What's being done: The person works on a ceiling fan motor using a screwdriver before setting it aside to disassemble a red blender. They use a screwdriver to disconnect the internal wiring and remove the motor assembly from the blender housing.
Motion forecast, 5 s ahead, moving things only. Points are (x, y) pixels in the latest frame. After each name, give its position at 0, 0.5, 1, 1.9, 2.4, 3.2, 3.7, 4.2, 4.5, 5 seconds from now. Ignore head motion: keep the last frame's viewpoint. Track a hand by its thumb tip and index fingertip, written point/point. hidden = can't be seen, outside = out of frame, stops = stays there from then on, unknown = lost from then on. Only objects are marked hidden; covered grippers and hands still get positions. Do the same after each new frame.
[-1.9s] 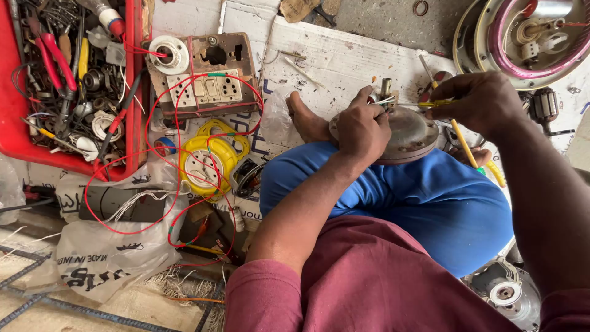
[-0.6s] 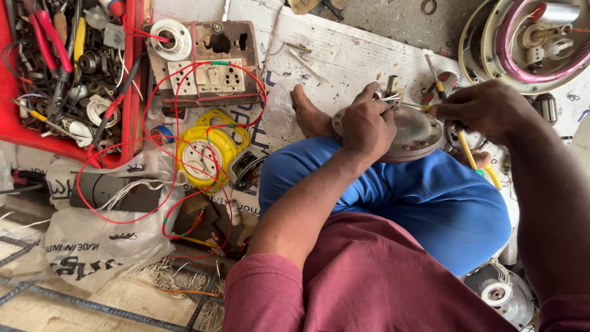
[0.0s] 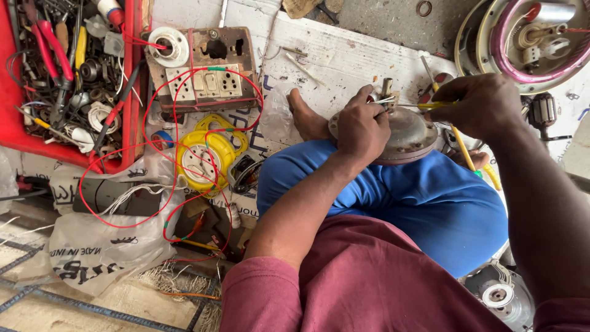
round metal ceiling fan motor: (403, 135) (404, 134) (407, 126) (406, 124) (390, 125) (390, 125) (390, 125) (390, 125) (401, 123) (396, 135)
small yellow screwdriver: (428, 105) (428, 107) (432, 101) (438, 89) (427, 102) (428, 101) (429, 101) (418, 110) (520, 99) (495, 126)
red test lead wire: (175, 145) (175, 145) (175, 145) (175, 145) (175, 145) (178, 134) (180, 131) (175, 128) stops
left hand: (384, 114)/(382, 116) (386, 113)/(384, 114) (389, 106)/(387, 105) (401, 104)/(391, 97) (285, 69)/(277, 60) (266, 98)/(268, 99) (283, 98)/(276, 108) (360, 100)/(360, 92) (393, 99)/(391, 92) (393, 114)/(386, 109)
right hand: (431, 115)/(440, 97) (432, 115)/(446, 100) (446, 110)/(442, 104) (446, 87)/(454, 95) (437, 100)/(441, 104) (435, 99)/(442, 105) (433, 98)/(443, 103) (428, 110)/(430, 109) (533, 110)/(521, 106) (506, 135)/(495, 133)

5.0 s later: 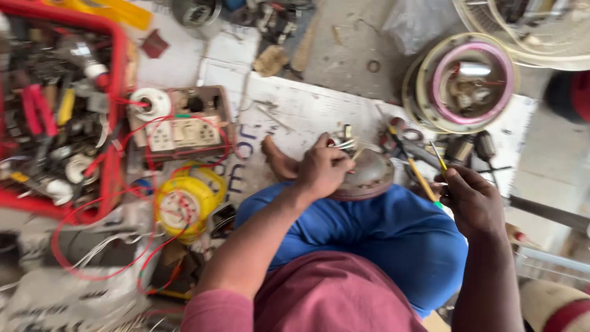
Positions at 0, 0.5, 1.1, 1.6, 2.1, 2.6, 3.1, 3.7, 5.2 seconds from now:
round metal ceiling fan motor: (362, 173) (360, 168) (364, 167) (364, 164) (359, 149) (359, 149) (351, 156) stops
small yellow screwdriver: (442, 164) (443, 136) (416, 152) (450, 159) (403, 155) (424, 128) (375, 122) stops
long green-handled screwdriver with yellow shaft: (412, 166) (412, 166) (404, 145) (393, 151) (371, 164) (300, 160) (325, 151) (322, 152) (201, 220)
left hand: (354, 157)/(348, 152) (344, 152)/(344, 146) (349, 151)/(348, 144) (349, 149)/(346, 143) (368, 102)/(366, 76) (327, 136)/(335, 131) (326, 151)/(329, 150) (328, 142)/(329, 145) (329, 143)/(317, 134)
right hand: (452, 172)/(444, 169) (419, 134)/(429, 138) (404, 160)/(414, 154) (433, 169)/(435, 165) (370, 169)/(366, 169) (400, 126)/(395, 127) (355, 128)/(353, 129) (357, 127)/(358, 126) (357, 127)/(357, 126)

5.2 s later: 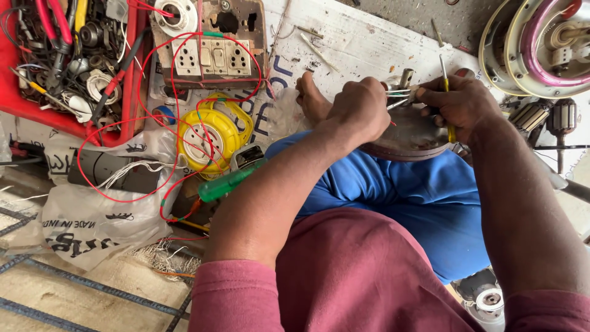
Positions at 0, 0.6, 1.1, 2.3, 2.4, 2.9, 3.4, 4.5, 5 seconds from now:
round metal ceiling fan motor: (406, 132) (401, 131) (407, 135) (402, 138) (402, 138) (402, 137) (399, 140) (394, 140) (394, 139)
small yellow screwdriver: (446, 87) (442, 88) (444, 94) (432, 126) (432, 126) (431, 127) (416, 129) (418, 123) (419, 123)
long green-handled screwdriver with yellow shaft: (230, 181) (210, 191) (221, 155) (216, 150) (216, 150) (215, 147) (215, 142) (218, 128) (228, 120)
left hand: (383, 110)/(369, 98) (380, 107)/(378, 103) (387, 110)/(385, 76) (387, 113)/(388, 94) (387, 113)/(388, 94) (387, 113)/(390, 97) (385, 115)/(387, 103) (380, 115)/(379, 103) (384, 113)/(382, 101)
right hand: (419, 93)/(419, 93) (417, 99)/(415, 94) (419, 106)/(415, 99) (443, 130)/(441, 124) (443, 130)/(441, 125) (442, 124)/(436, 150) (432, 138)/(435, 135) (422, 120)/(431, 150) (422, 125)/(429, 138)

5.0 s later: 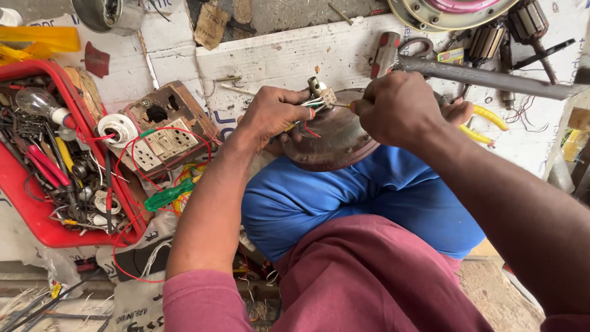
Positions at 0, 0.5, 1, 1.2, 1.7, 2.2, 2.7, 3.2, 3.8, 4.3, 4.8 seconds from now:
small yellow screwdriver: (351, 106) (349, 113) (353, 120) (353, 119) (353, 121) (346, 114) (341, 112) (337, 112) (336, 108) (341, 108) (341, 108)
long green-handled screwdriver with yellow shaft: (171, 194) (163, 188) (162, 185) (161, 185) (160, 183) (159, 181) (159, 178) stops
right hand: (353, 108)/(369, 115) (360, 115)/(361, 114) (363, 126)/(362, 113) (362, 128)/(361, 115) (358, 126)/(357, 114) (348, 120)/(358, 120) (348, 115)/(364, 119) (364, 129)/(376, 131) (350, 117)/(363, 122) (363, 130)/(369, 121) (350, 107)/(368, 117)

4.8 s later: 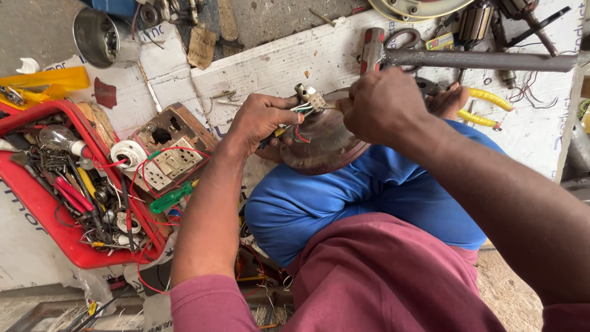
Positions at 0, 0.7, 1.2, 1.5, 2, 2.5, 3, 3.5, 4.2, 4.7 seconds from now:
round metal ceiling fan motor: (320, 139) (321, 140) (331, 133) (331, 133) (321, 133) (330, 130) (317, 134) (315, 124) (319, 121) (324, 120)
small yellow screwdriver: (336, 107) (347, 106) (374, 99) (391, 146) (353, 175) stops
long green-handled screwdriver with yellow shaft: (172, 197) (175, 204) (250, 229) (328, 205) (321, 234) stops
left hand: (299, 119)/(299, 105) (299, 121)/(299, 108) (272, 170)/(279, 166) (327, 214)/(334, 212) (289, 187)/(281, 174) (274, 150)/(308, 141) (286, 144)/(310, 132) (283, 129)/(316, 125) (287, 126)/(320, 127) (288, 133)/(314, 125)
right hand: (339, 106)/(360, 112) (342, 116)/(348, 101) (367, 131)/(370, 109) (360, 170)/(368, 168) (304, 107)/(312, 96) (332, 103)/(334, 94) (303, 148)/(306, 138) (307, 119)/(313, 108) (307, 122)/(314, 114) (348, 116)/(357, 112)

